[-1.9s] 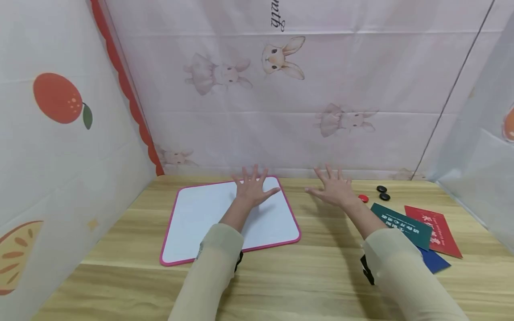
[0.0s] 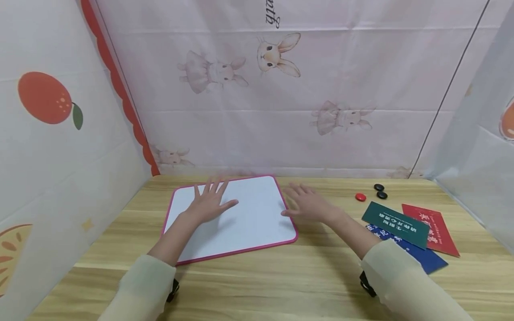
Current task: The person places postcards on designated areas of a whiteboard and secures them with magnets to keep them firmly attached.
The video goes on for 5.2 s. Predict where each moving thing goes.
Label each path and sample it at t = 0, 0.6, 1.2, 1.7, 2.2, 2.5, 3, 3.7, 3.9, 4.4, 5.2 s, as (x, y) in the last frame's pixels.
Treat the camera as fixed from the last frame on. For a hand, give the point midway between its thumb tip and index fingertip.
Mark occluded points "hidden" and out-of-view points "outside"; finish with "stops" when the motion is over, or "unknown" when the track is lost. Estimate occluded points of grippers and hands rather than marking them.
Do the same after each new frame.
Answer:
pink-framed whiteboard: (226, 218) (226, 218) (226, 218) (227, 218) (230, 218) (232, 218) (234, 219) (236, 217) (237, 218) (242, 217) (250, 218)
left hand: (229, 190) (195, 211) (175, 234) stops
right hand: (278, 202) (274, 210) (270, 220) (271, 221) (274, 222) (276, 224) (277, 226) (277, 227) (279, 227) (283, 229) (290, 234)

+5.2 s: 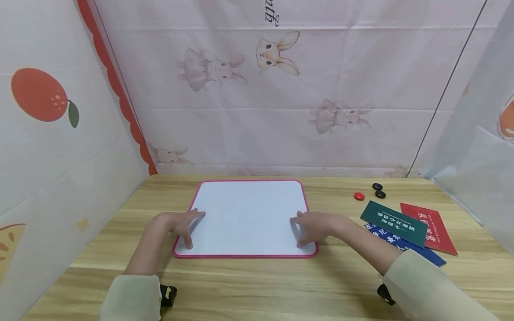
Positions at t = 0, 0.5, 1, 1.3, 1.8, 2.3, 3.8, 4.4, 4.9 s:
pink-framed whiteboard: (248, 217) (250, 218) (251, 218) (251, 218) (254, 219) (257, 221) (266, 224) (270, 224) (273, 224)
right hand: (289, 233) (292, 235) (292, 227) (293, 228) (296, 230) (299, 232) (309, 235) (313, 236) (317, 237)

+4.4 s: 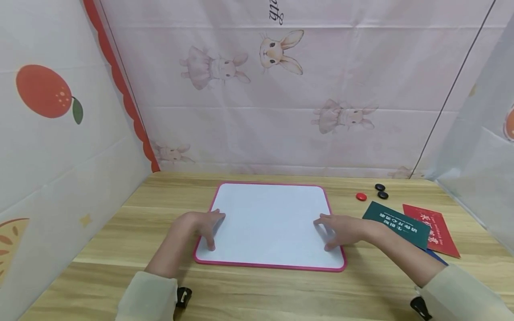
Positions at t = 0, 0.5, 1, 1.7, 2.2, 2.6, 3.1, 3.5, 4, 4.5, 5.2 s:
pink-framed whiteboard: (271, 223) (274, 224) (275, 225) (276, 225) (281, 225) (284, 226) (286, 226) (288, 227) (290, 227) (293, 227) (296, 227)
right hand: (315, 236) (318, 237) (320, 232) (325, 231) (330, 231) (332, 231) unknown

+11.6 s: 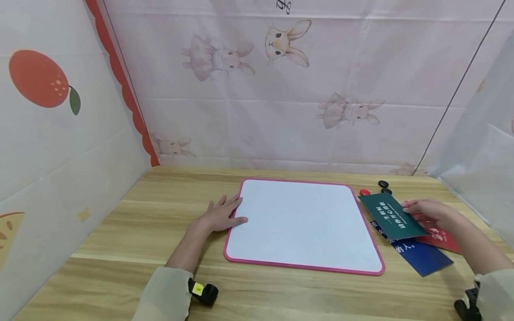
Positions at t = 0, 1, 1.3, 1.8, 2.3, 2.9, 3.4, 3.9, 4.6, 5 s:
green postcard: hidden (377, 214) (371, 214) (362, 215) (355, 213) (348, 214) (344, 215) (344, 216) stops

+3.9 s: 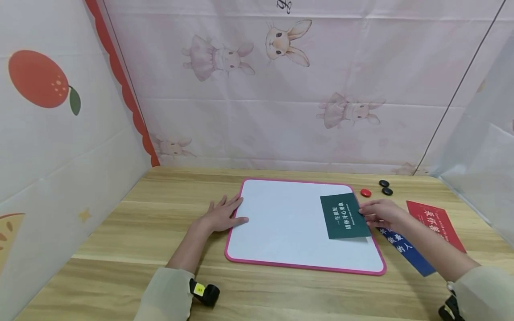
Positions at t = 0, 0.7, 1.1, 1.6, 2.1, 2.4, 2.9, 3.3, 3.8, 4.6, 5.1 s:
right hand: (354, 210) (352, 213) (351, 213) (351, 214) (353, 210) (356, 197) (362, 189) (365, 191) (364, 192) stops

